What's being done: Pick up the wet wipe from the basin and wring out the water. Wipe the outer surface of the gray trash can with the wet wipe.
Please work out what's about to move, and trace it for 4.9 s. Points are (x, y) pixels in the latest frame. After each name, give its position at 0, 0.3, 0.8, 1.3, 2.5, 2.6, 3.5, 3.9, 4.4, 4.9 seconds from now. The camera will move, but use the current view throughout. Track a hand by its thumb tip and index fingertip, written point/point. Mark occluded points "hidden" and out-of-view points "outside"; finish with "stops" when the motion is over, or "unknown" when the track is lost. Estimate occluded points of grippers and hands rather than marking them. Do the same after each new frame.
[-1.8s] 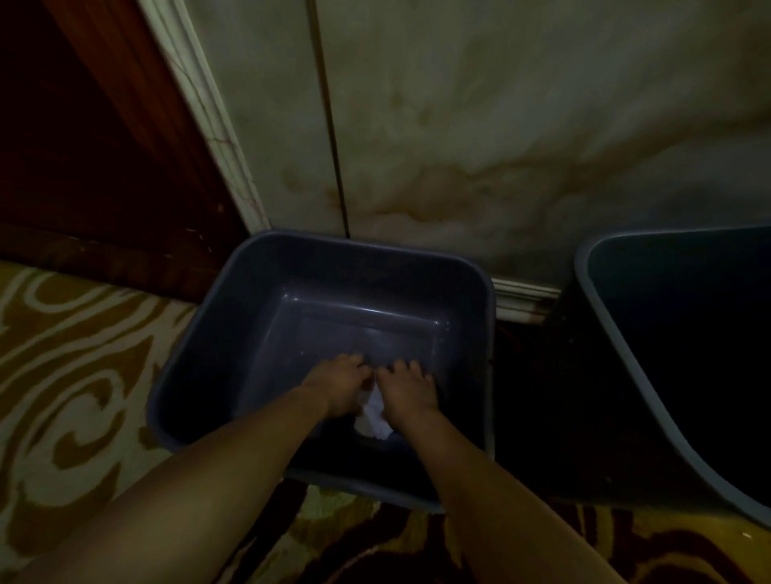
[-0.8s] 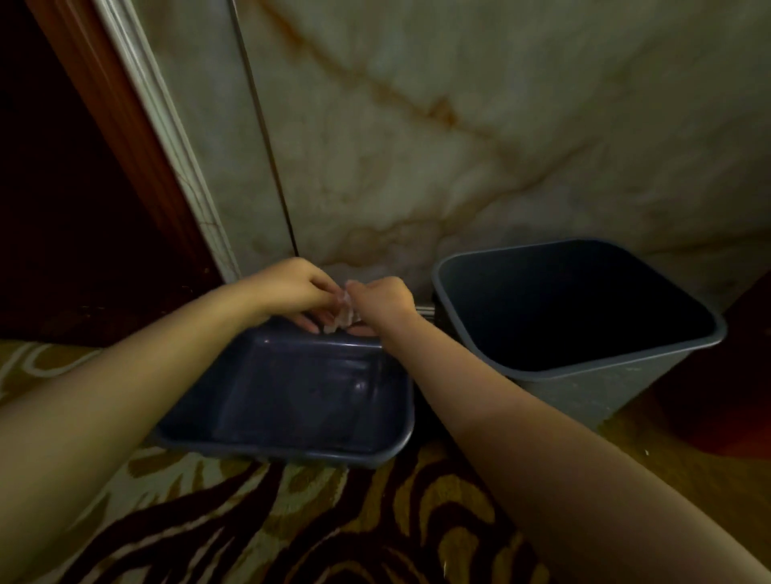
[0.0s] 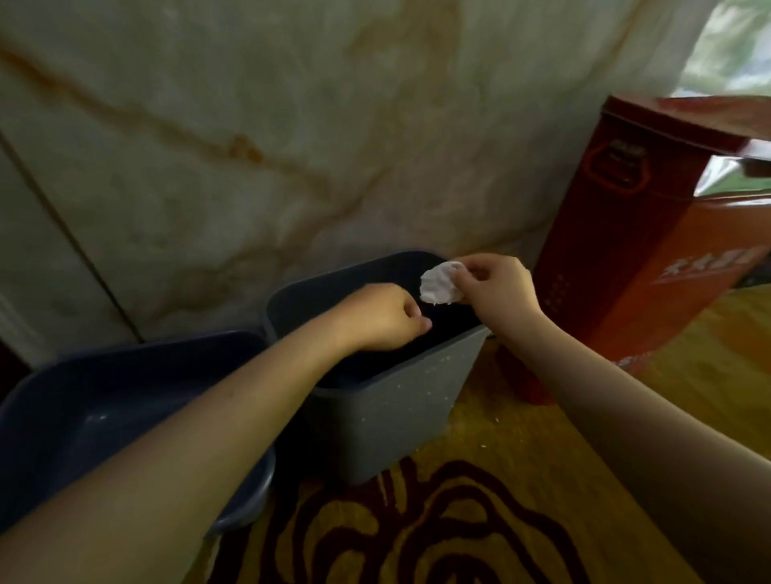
white wet wipe: (441, 283) (489, 285) (489, 270) (410, 271) (408, 341) (378, 337) (482, 377) (342, 374) (479, 386) (511, 374)
gray plastic trash can: (376, 365) (381, 359) (402, 373) (432, 386) (414, 416) (417, 416) (415, 419) (420, 418) (414, 418) (424, 416)
left hand: (432, 321)/(419, 333) (450, 356)/(439, 362) (411, 285)/(412, 301) (381, 315)/(399, 322) (339, 357)/(353, 357) (338, 357)/(351, 357) (334, 355)/(348, 358) (332, 356)/(340, 363) (335, 355)/(341, 362) (339, 354)/(344, 358)
right hand: (458, 265)/(445, 264) (518, 278)/(501, 266) (505, 277)/(500, 266) (409, 281)/(408, 272) (406, 346)/(404, 343) (380, 341)/(377, 335) (488, 384)/(474, 381) (344, 389)/(338, 387) (486, 400)/(478, 389) (516, 377)/(512, 372)

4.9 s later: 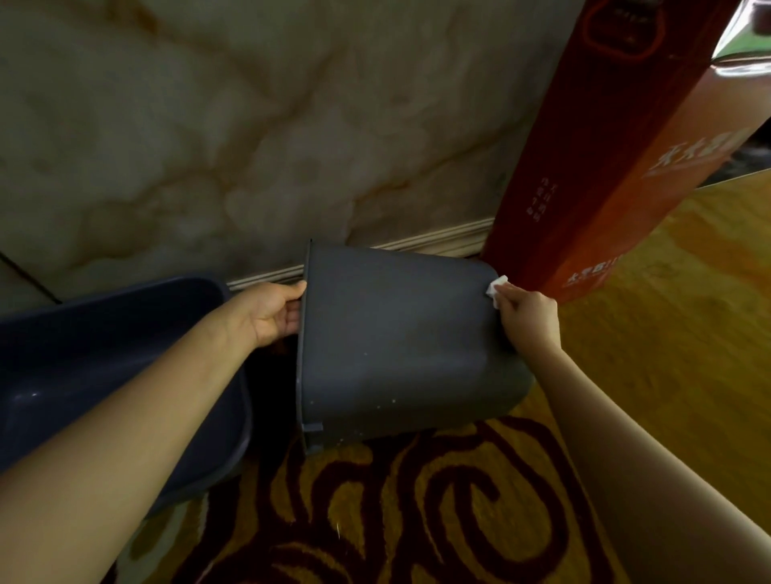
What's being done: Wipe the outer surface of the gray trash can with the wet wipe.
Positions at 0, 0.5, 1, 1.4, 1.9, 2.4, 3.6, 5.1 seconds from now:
white wet wipe: (496, 289) (478, 331) (316, 342) (483, 344) (343, 381) (398, 307) (338, 265) (494, 260)
gray plastic trash can: (406, 343) (401, 342) (407, 343) (407, 343) (407, 344) (412, 344) (404, 306) (394, 296)
left hand: (307, 288)/(315, 292) (305, 287)/(313, 290) (302, 291)/(311, 298) (307, 286)/(314, 289) (302, 360)/(340, 373) (318, 281)/(339, 284) (292, 241)/(322, 238) (285, 212)/(298, 214)
right hand: (502, 292)/(497, 287) (472, 351)/(474, 329) (308, 373)/(303, 345) (485, 374)/(483, 346) (347, 412)/(335, 390) (407, 340)/(397, 310) (356, 293)/(335, 282) (489, 280)/(490, 262)

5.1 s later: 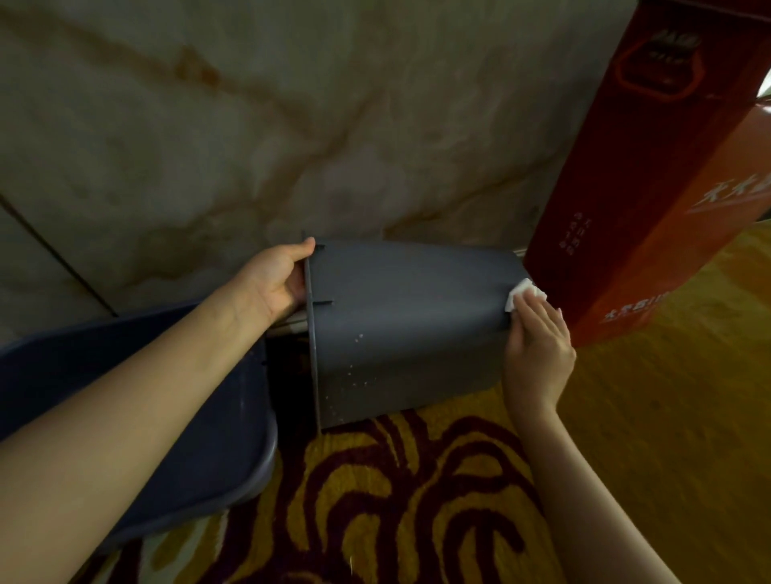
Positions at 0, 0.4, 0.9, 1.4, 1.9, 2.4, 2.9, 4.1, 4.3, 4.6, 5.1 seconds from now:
white wet wipe: (523, 295) (333, 317) (483, 298) (488, 289) (349, 276) (354, 272) (430, 305) (478, 324) (410, 309) (342, 361) (462, 355)
gray plastic trash can: (419, 328) (418, 324) (416, 324) (416, 319) (416, 317) (425, 327) (414, 346) (406, 342) (403, 343) (400, 347) (386, 337)
left hand: (319, 243)/(331, 245) (318, 239)/(331, 245) (319, 233)/(332, 237) (322, 292)/(362, 303) (316, 278)/(363, 287) (326, 235)/(384, 270) (318, 220)/(357, 249) (308, 215)/(333, 238) (307, 215)/(334, 236) (296, 226)/(327, 248) (282, 258)/(315, 266)
right hand: (518, 316)/(519, 297) (325, 352)/(318, 328) (477, 323)/(481, 302) (475, 307)/(477, 289) (364, 290)/(351, 292) (356, 300)/(348, 284) (435, 329)/(428, 307) (476, 338)/(472, 327) (414, 329)/(409, 313) (340, 381)/(329, 373) (462, 365)/(454, 359)

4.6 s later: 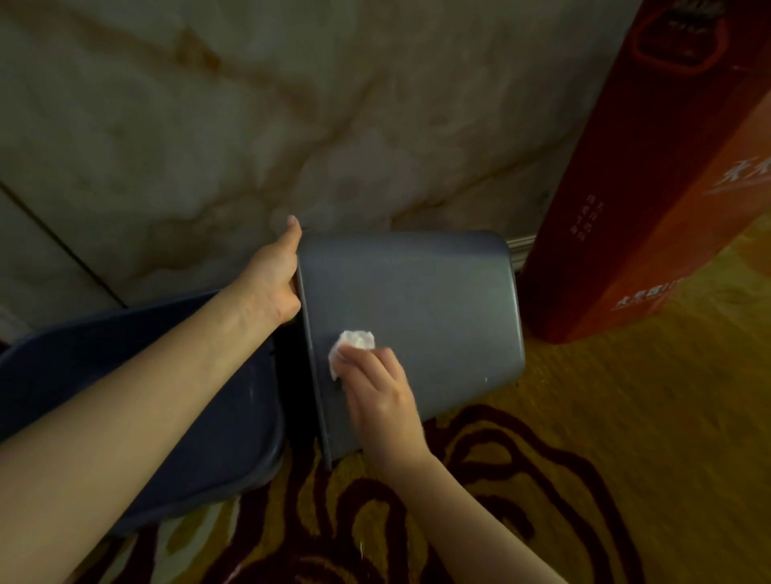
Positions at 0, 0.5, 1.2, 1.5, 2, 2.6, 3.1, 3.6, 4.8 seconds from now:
white wet wipe: (349, 349) (470, 343) (480, 324) (356, 354) (515, 340) (372, 315) (369, 337) (418, 338) (504, 273)
gray plastic trash can: (407, 335) (394, 326) (395, 325) (401, 322) (398, 357) (436, 381) (426, 354) (424, 359) (418, 347)
left hand: (301, 214)/(333, 236) (287, 247)/(321, 254) (319, 316)/(344, 303) (331, 290)/(354, 285) (326, 266)/(342, 275) (329, 268)/(347, 275) (296, 276)/(339, 300) (348, 433)/(368, 409) (307, 252)/(318, 265)
right hand: (348, 369)/(337, 361) (471, 353)/(463, 347) (482, 326)/(474, 319) (350, 370)/(338, 361) (516, 335)/(509, 331) (376, 317)/(362, 310) (377, 333)/(366, 335) (421, 349)/(412, 343) (514, 270)/(504, 263)

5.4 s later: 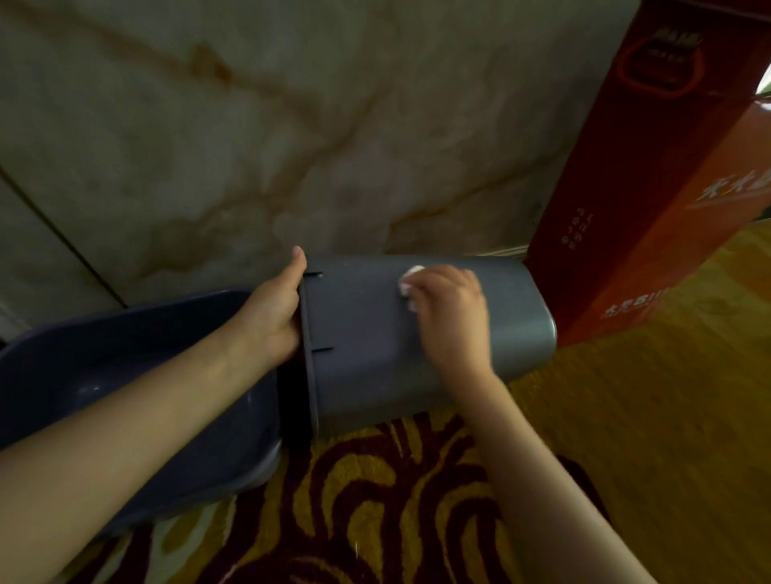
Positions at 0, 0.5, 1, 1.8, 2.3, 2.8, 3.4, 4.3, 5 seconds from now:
white wet wipe: (411, 283) (361, 259) (444, 276) (465, 300) (359, 323) (369, 272) (322, 268) (339, 328) (334, 265)
left hand: (307, 247)/(339, 269) (302, 245)/(338, 267) (303, 235)/(333, 264) (302, 234)/(328, 262) (302, 230)/(330, 259) (304, 243)/(341, 260) (302, 250)/(338, 264) (302, 241)/(341, 268) (301, 250)/(344, 267)
right hand: (417, 293)/(406, 284) (368, 252)/(363, 253) (454, 273)/(445, 268) (474, 312)/(464, 298) (362, 340)/(347, 332) (372, 262)/(368, 260) (318, 258)/(322, 256) (323, 321)/(321, 304) (325, 262)/(322, 257)

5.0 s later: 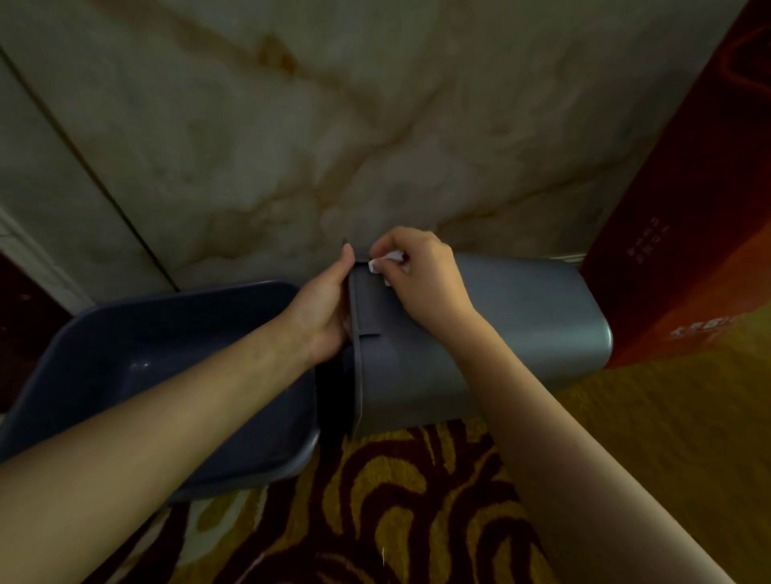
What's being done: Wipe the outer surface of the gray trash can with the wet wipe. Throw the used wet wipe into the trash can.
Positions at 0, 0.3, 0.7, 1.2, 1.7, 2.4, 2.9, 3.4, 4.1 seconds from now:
white wet wipe: (384, 265) (420, 274) (376, 283) (520, 281) (440, 309) (572, 295) (515, 373) (640, 227) (524, 236)
gray plastic trash can: (470, 337) (473, 341) (470, 339) (467, 334) (463, 335) (456, 331) (471, 319) (494, 309) (440, 298)
left hand: (352, 247)/(395, 267) (355, 249)/(392, 266) (348, 250)/(391, 271) (354, 240)/(386, 259) (353, 235)/(385, 258) (375, 393)/(388, 361) (421, 287)/(417, 255) (540, 268)/(537, 263) (535, 306)/(528, 291)
right hand: (376, 262)/(373, 256) (408, 274)/(409, 263) (367, 282)/(362, 272) (510, 275)/(508, 273) (438, 304)/(433, 301) (577, 286)/(573, 283) (522, 356)/(526, 357) (658, 201)/(660, 203) (513, 223)/(515, 217)

